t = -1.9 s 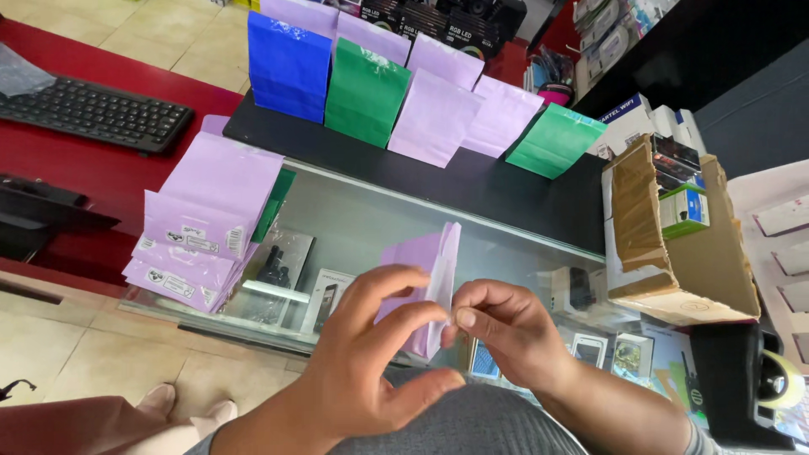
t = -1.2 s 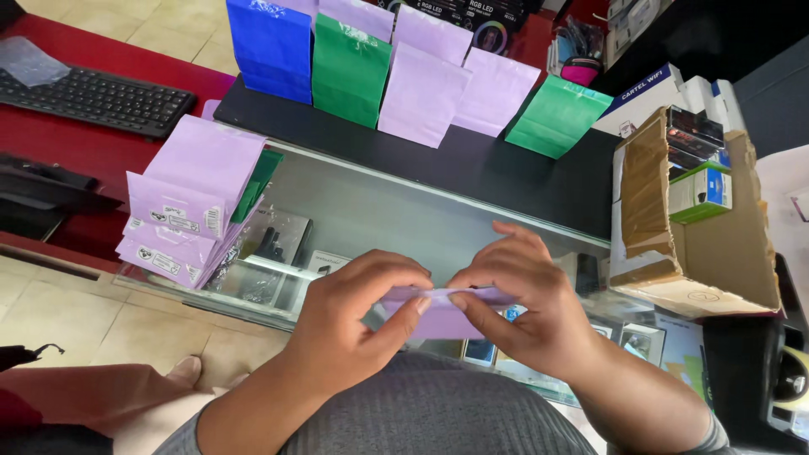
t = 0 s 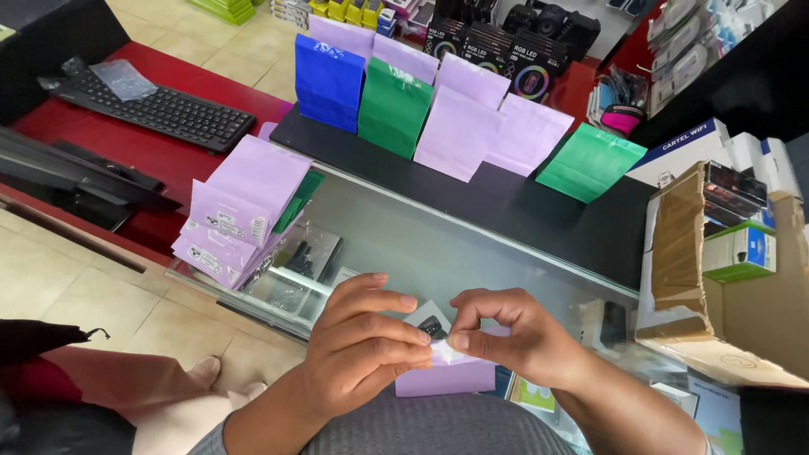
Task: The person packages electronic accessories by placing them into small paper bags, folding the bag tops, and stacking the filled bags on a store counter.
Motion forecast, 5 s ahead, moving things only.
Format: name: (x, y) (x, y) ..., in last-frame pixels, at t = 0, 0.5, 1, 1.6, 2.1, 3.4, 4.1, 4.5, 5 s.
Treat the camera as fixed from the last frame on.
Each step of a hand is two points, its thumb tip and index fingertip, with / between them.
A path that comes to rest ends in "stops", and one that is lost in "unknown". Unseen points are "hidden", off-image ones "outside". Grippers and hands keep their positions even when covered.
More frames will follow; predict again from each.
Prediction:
lilac paper bag: (447, 370) (442, 297) (405, 283) (397, 293) (439, 284) (428, 307) (392, 310) (382, 315) (379, 327)
left hand: (429, 353)/(427, 351) (416, 336)/(409, 333) (425, 315)/(437, 317) (437, 334)/(434, 344) (434, 319)/(439, 327) (389, 345)/(353, 275) (366, 320)/(360, 296) (350, 324)/(363, 308) (333, 343)/(346, 328)
right hand: (450, 337)/(465, 348) (460, 310)/(462, 314) (449, 336)/(449, 313) (465, 317)/(467, 331) (504, 282)/(496, 291) (509, 282)/(497, 285) (459, 302)/(460, 291) (434, 315)/(439, 307) (432, 297)/(431, 300)

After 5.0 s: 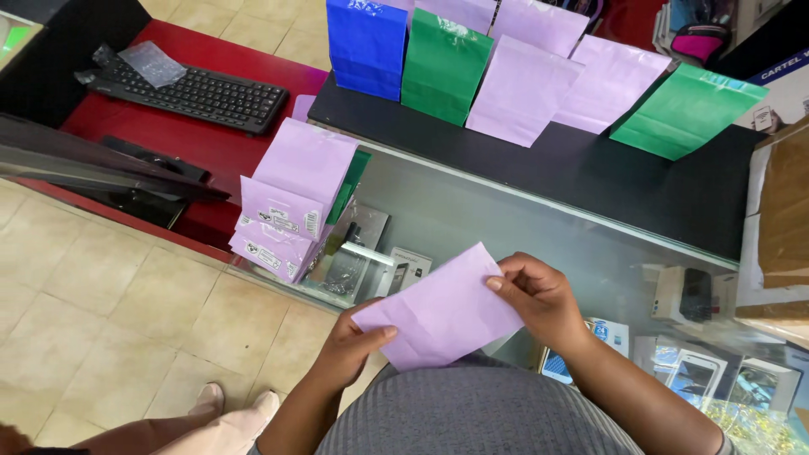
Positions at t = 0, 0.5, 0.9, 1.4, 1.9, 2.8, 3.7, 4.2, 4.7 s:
lilac paper bag: (439, 311) (275, 249) (414, 271) (433, 269) (401, 243) (298, 169) stops
lilac paper bag: (521, 92) (521, 92) (521, 92) (521, 92) (521, 92) (521, 92) (539, 318) (567, 317) (577, 315)
left hand: (395, 330)/(405, 312) (221, 239)/(217, 198) (361, 272)/(344, 245) (386, 310)/(383, 261) (342, 253)/(345, 246) (248, 214)/(250, 204) (528, 376)/(572, 321) (578, 384)/(595, 312) (571, 383)/(594, 313)
right hand: (494, 279)/(494, 282) (505, 271)/(491, 261) (427, 362)/(423, 288) (453, 295)/(439, 285) (449, 315)/(442, 284) (521, 177)/(519, 163) (599, 324)/(586, 327) (618, 347)/(625, 343) (624, 376)/(631, 376)

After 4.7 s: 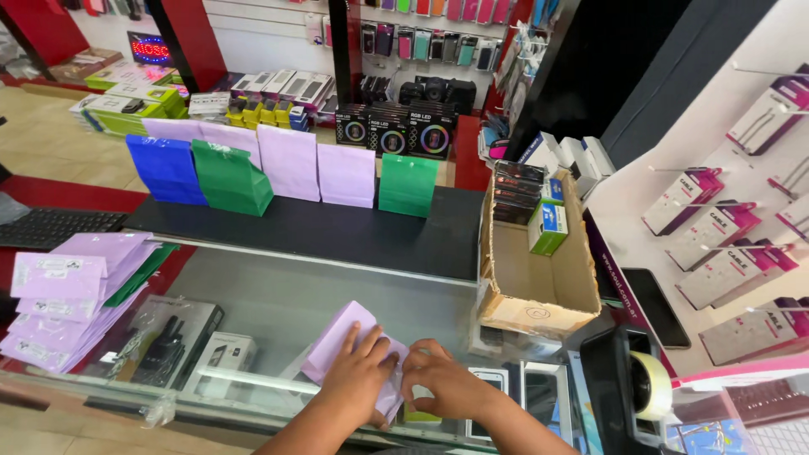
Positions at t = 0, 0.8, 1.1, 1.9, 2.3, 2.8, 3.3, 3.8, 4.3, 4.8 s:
lilac paper bag: (358, 355) (399, 418) (410, 395) (423, 400) (409, 403) (398, 422) (400, 425) (395, 424) (404, 429) (403, 410)
left hand: (384, 433)/(393, 356) (383, 384)/(371, 396) (406, 428)/(413, 410) (439, 391)/(421, 370) (425, 390)/(422, 375) (404, 394)/(405, 395) (405, 398)/(397, 398) (407, 407)/(396, 398) (400, 394)/(392, 406) (420, 387)/(419, 403)
right hand: (411, 406)/(409, 401) (412, 378)/(406, 377) (446, 404)/(412, 381) (442, 383)/(445, 401) (442, 387)/(438, 404) (427, 380)/(432, 413) (429, 376)/(436, 407) (424, 385)/(431, 411) (429, 388)/(437, 398) (422, 415)/(425, 398)

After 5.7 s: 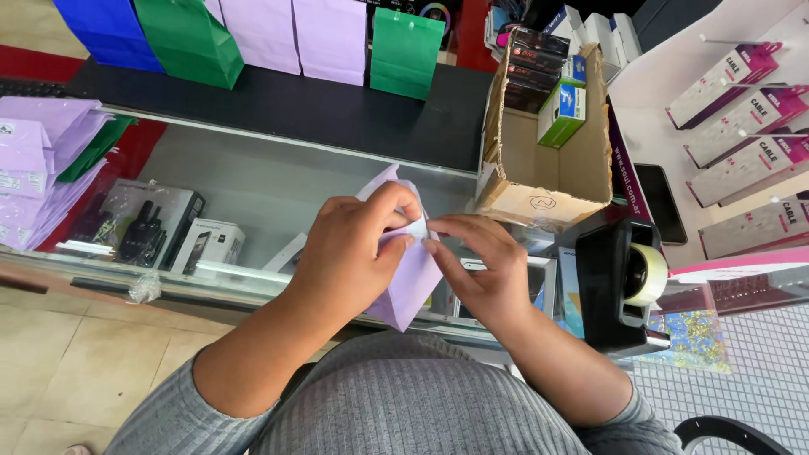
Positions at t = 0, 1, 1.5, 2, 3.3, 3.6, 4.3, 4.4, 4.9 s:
lilac paper bag: (402, 253) (396, 243) (413, 234) (422, 225) (425, 237) (413, 238) (409, 243) (409, 243) (422, 256)
left hand: (404, 241)/(412, 217) (411, 244)/(408, 220) (431, 255)/(432, 240) (433, 254)/(439, 252) (434, 265)/(440, 254) (428, 262)/(436, 254) (426, 265)/(433, 250) (426, 267)/(433, 252) (432, 264)/(440, 246)
right hand: (430, 242)/(429, 225) (438, 237)/(430, 234) (453, 245)/(449, 245) (458, 247)/(455, 249) (455, 257)/(454, 255) (449, 265)/(448, 254) (445, 268)/(443, 257) (447, 265)/(445, 258) (454, 265)/(452, 258)

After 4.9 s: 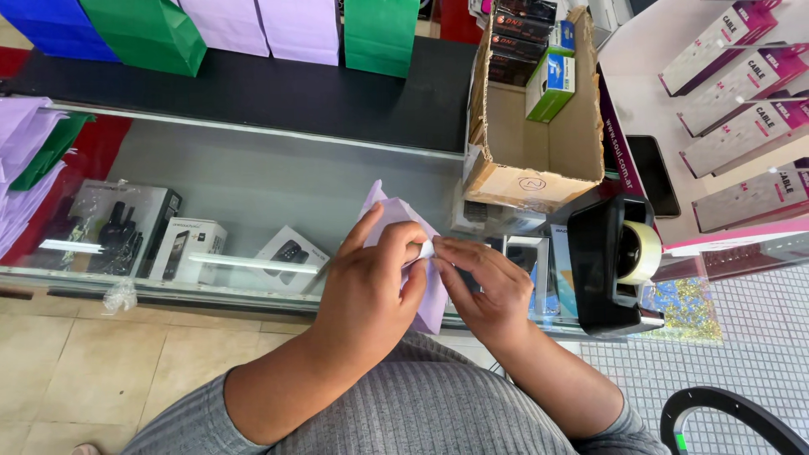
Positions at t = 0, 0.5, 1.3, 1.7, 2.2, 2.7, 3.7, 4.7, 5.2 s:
lilac paper bag: (404, 250) (391, 248) (406, 234) (409, 237) (430, 244) (433, 284) (381, 235) (291, 238) (292, 242)
small green, blue and white box: hidden (404, 246) (409, 244) (411, 247) (438, 256) (426, 267) (465, 294) (450, 247) (447, 263)
left hand: (416, 258)/(422, 240) (422, 255)/(444, 246) (435, 265)/(452, 247) (441, 267)/(456, 250) (435, 281)/(454, 282) (368, 326)/(341, 270) (334, 277)/(309, 184) (244, 261)/(239, 234) (244, 265)/(239, 235)
right hand: (439, 257)/(437, 250) (446, 259)/(444, 259) (456, 260)/(456, 259) (464, 257)/(460, 262) (444, 288)/(456, 246) (434, 285)/(441, 277) (481, 254)/(434, 258) (450, 282)/(442, 227) (446, 305)/(442, 214)

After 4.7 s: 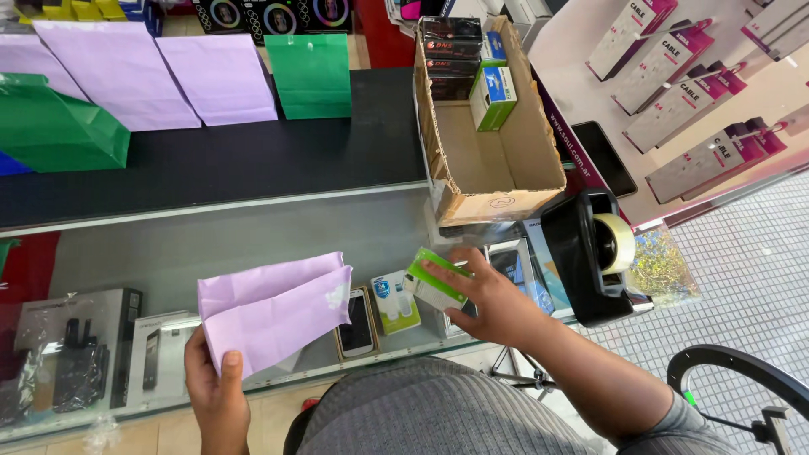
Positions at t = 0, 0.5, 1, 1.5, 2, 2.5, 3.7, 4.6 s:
lilac paper bag: (274, 311) (276, 314) (279, 314) (277, 312) (277, 316) (272, 311) (362, 286) (301, 331)
small green, blue and white box: (439, 281) (441, 299) (403, 301) (485, 110) (473, 101) (469, 94) (466, 108) (466, 108)
left hand: (231, 354)/(216, 322) (232, 358)/(217, 323) (234, 358)/(217, 323) (236, 357)/(217, 324) (239, 359)/(216, 323) (236, 363)/(190, 329) (355, 348)/(350, 327) (296, 364)/(264, 323)
right hand: (446, 313)/(425, 262) (450, 339)/(422, 249) (428, 332)/(407, 268) (492, 140)/(488, 72) (479, 113)/(460, 81) (468, 126)/(464, 84) (411, 296)/(411, 238) (350, 361)/(324, 326)

